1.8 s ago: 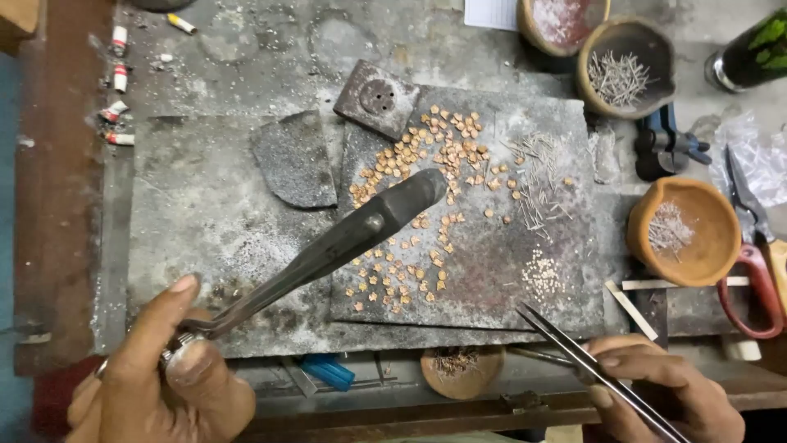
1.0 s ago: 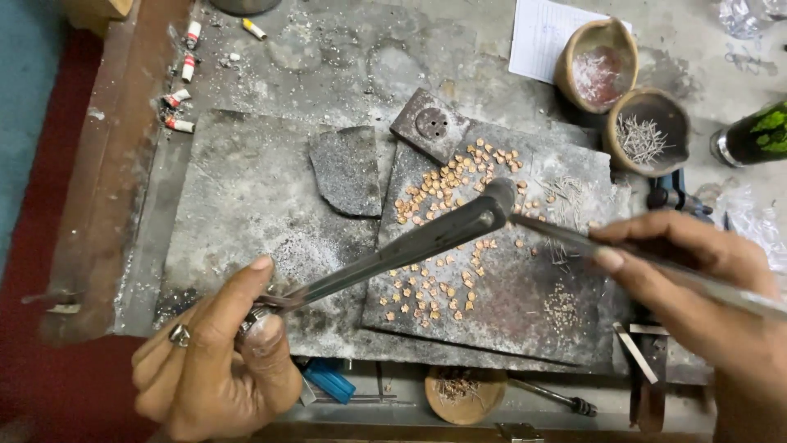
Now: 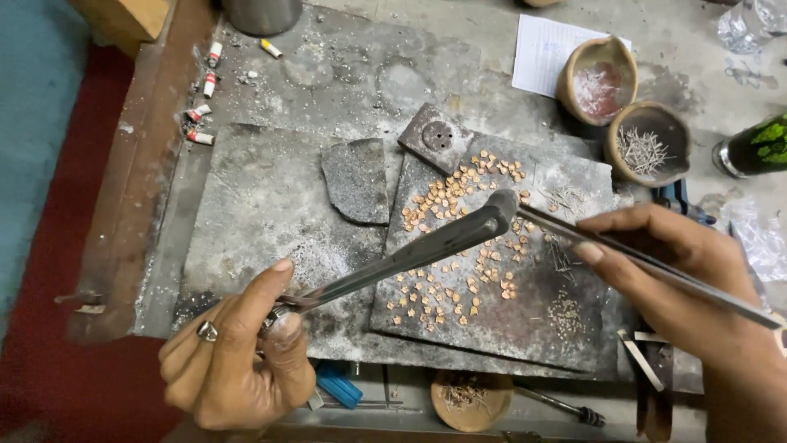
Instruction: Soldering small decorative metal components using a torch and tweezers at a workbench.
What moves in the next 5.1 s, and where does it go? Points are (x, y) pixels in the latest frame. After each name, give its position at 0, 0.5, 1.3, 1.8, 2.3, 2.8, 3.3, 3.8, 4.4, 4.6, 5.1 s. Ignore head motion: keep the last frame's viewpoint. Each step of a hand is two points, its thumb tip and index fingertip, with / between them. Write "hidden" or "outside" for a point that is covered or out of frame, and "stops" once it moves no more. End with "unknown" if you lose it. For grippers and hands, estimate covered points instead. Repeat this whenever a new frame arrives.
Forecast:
metal soldering torch: (396, 262) (396, 266) (406, 277) (412, 279) (414, 279) (415, 278) (410, 278) (413, 277) stops
long steel tweezers: (649, 265) (631, 269) (636, 377) (623, 388) (638, 381) (640, 301) (639, 279) (637, 333) (615, 368) (616, 361) (622, 381)
left hand: (288, 318)/(278, 267) (284, 319)/(274, 271) (292, 319)/(286, 276) (307, 320)/(296, 277) stops
right hand: (582, 256)/(580, 235) (559, 258)/(558, 234) (635, 395)/(637, 368) (618, 398)/(609, 365) (637, 388)/(635, 366) (631, 298)/(640, 288) (626, 281)/(629, 260) (644, 341)/(646, 322) (607, 374)/(603, 351) (612, 372)/(614, 347) (628, 401)/(618, 382)

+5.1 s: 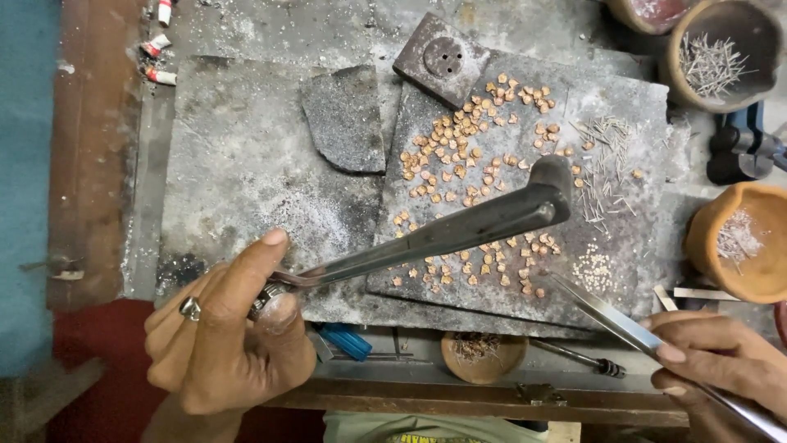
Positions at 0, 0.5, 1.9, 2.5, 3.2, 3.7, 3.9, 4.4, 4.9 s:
long steel tweezers: (659, 349) (676, 367) (649, 375) (686, 341) (666, 361) (676, 327) (700, 346) (681, 337) (652, 351)
right hand: (665, 371)/(655, 351) (692, 388)/(689, 363) (662, 415)/(643, 378) (662, 337)/(676, 320) (650, 371)/(642, 329) (659, 322)/(673, 307) (670, 339)/(682, 319) (696, 352)/(700, 327) (651, 357)/(647, 333)

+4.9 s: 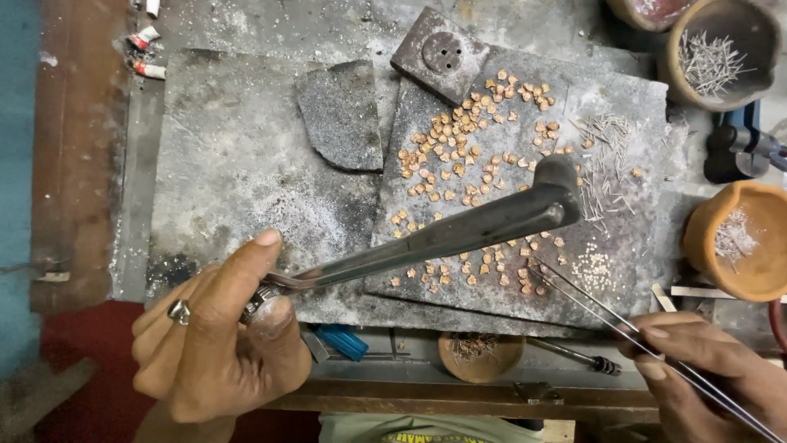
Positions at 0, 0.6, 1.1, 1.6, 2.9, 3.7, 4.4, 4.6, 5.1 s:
long steel tweezers: (652, 349) (668, 352) (626, 354) (649, 357) (635, 352) (621, 364) (647, 327) (653, 314) (637, 334)
right hand: (651, 356)/(646, 332) (683, 374)/(680, 344) (629, 372)/(626, 344) (655, 395)/(670, 365) (633, 349)/(652, 392) (630, 382)/(615, 349) (654, 342)/(655, 315) (669, 334)/(677, 305) (642, 372)/(622, 326)

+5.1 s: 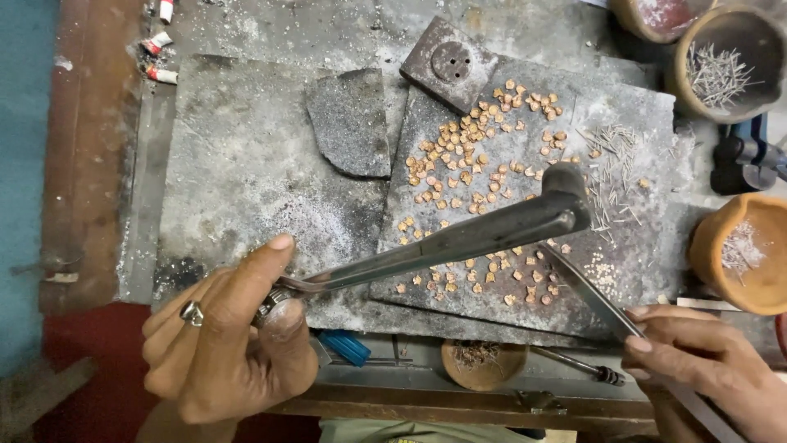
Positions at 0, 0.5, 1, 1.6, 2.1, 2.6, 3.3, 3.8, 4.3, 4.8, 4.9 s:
long steel tweezers: (644, 345) (673, 307) (661, 339) (635, 341) (642, 353) (695, 310) (688, 342) (702, 311) (686, 359) (685, 317) (701, 345)
right hand: (649, 383)/(630, 336) (675, 313)/(680, 292) (653, 343)/(632, 313) (640, 349)/(628, 320) (647, 392)/(660, 353) (691, 309)/(703, 295) (699, 367)/(697, 333) (703, 319)/(717, 304) (686, 388)/(690, 364) (682, 318)/(699, 308) (692, 342)/(699, 323)

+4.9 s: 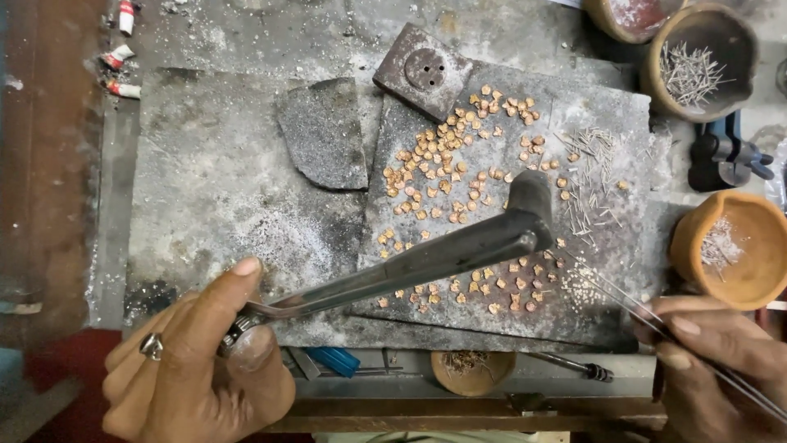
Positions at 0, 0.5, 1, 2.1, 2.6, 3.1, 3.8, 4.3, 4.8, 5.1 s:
metal soldering torch: (396, 271) (400, 263) (407, 261) (405, 257) (402, 263) (389, 267) (393, 265) (390, 261) (388, 264) (382, 262)
long steel tweezers: (684, 342) (651, 378) (635, 310) (650, 377) (660, 362) (660, 295) (658, 371) (669, 296) (667, 306) (671, 371)
right hand: (675, 339)/(682, 320) (670, 424)/(682, 406) (608, 306)/(617, 278) (689, 382)/(648, 385) (698, 373)/(662, 372) (642, 299)/(658, 284) (697, 378)/(657, 366) (702, 327)/(709, 300) (682, 328)/(693, 307) (712, 381)/(668, 370)

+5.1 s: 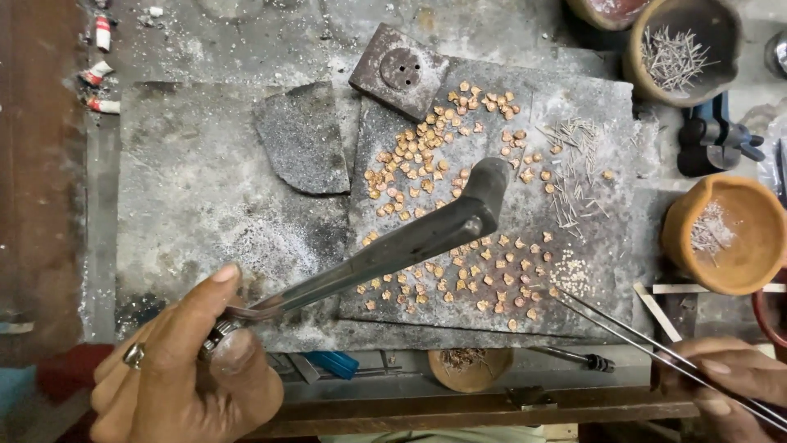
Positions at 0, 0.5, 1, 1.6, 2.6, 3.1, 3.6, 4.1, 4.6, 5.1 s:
metal soldering torch: (364, 265) (367, 267) (367, 267) (374, 252) (365, 258) (367, 257) (361, 262) (359, 260) (365, 249) (365, 261)
long steel tweezers: (671, 359) (672, 336) (660, 249) (579, 366) (664, 277) (634, 358) (664, 295) (650, 256) (635, 356) (643, 348)
left hand: (232, 323)/(221, 272) (237, 324)/(221, 274) (235, 336)/(220, 278) (232, 329)/(218, 276) (230, 332)/(225, 275) (233, 336)/(220, 279) (223, 338)/(217, 276) (228, 337)/(219, 277) (234, 328)/(227, 272) (227, 339)/(216, 277)
right hand: (712, 368)/(668, 358) (710, 363)/(710, 338) (659, 263)/(679, 238) outside/(587, 403) (672, 299)/(679, 272) (649, 378)/(638, 344) (680, 315)/(686, 291) (637, 268)/(652, 246) (642, 382)/(629, 358) (640, 370)/(635, 345)

